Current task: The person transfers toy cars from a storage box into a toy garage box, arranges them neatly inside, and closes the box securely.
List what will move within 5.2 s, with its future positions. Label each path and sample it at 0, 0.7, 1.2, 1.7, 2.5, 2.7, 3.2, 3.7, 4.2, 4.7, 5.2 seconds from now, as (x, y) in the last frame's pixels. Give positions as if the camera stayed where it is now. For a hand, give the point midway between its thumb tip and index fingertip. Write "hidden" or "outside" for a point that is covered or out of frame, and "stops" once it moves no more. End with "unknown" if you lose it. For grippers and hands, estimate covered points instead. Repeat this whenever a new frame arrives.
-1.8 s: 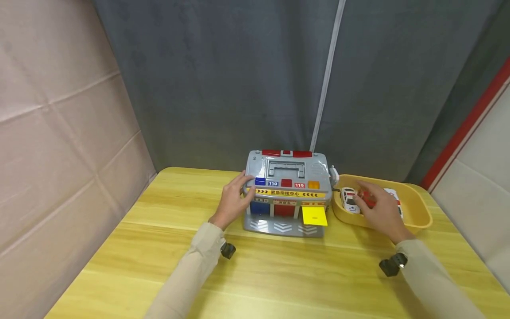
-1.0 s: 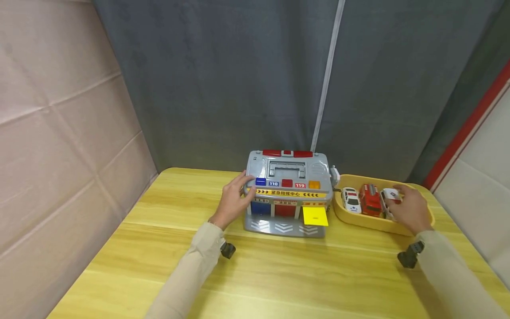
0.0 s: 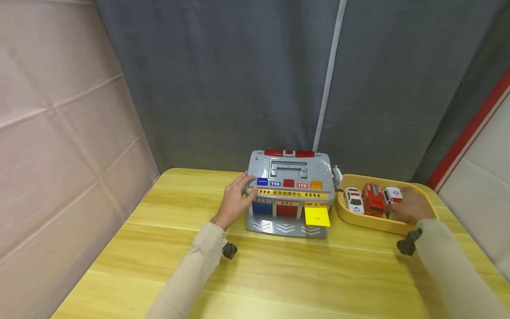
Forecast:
white toy ambulance: (393, 199) (394, 202) (396, 204) (398, 202) (401, 199) (401, 198) (395, 197) (385, 199) (375, 204) (368, 208) (363, 211)

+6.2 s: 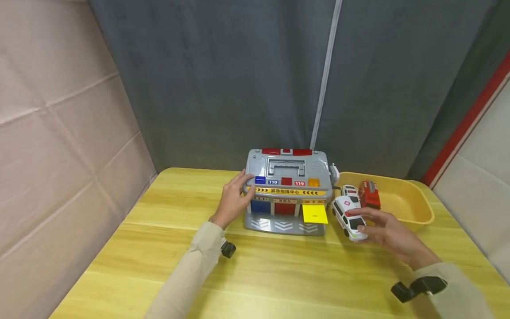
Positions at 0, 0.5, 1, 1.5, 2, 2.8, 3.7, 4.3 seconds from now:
white toy ambulance: (350, 218) (346, 223) (342, 226) (337, 229) (330, 233) (318, 232) (315, 228) (313, 228)
right hand: (354, 222) (350, 226) (345, 229) (339, 233) (331, 235) (322, 228) (317, 225) (315, 228)

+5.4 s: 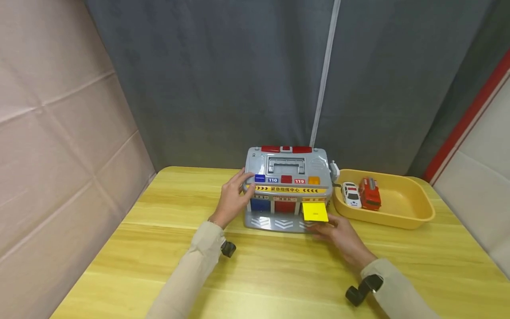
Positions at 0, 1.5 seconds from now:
right hand: (314, 221) (321, 189)

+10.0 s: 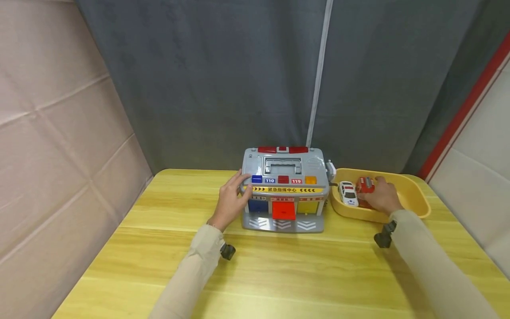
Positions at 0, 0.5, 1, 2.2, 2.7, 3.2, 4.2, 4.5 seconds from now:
red toy fire truck: (365, 191) (366, 191) (367, 192) (370, 187) (368, 185) (362, 191) (356, 210) (349, 218)
right hand: (372, 188) (372, 190) (372, 187) (373, 181) (372, 185) (368, 192) (365, 215) (357, 225)

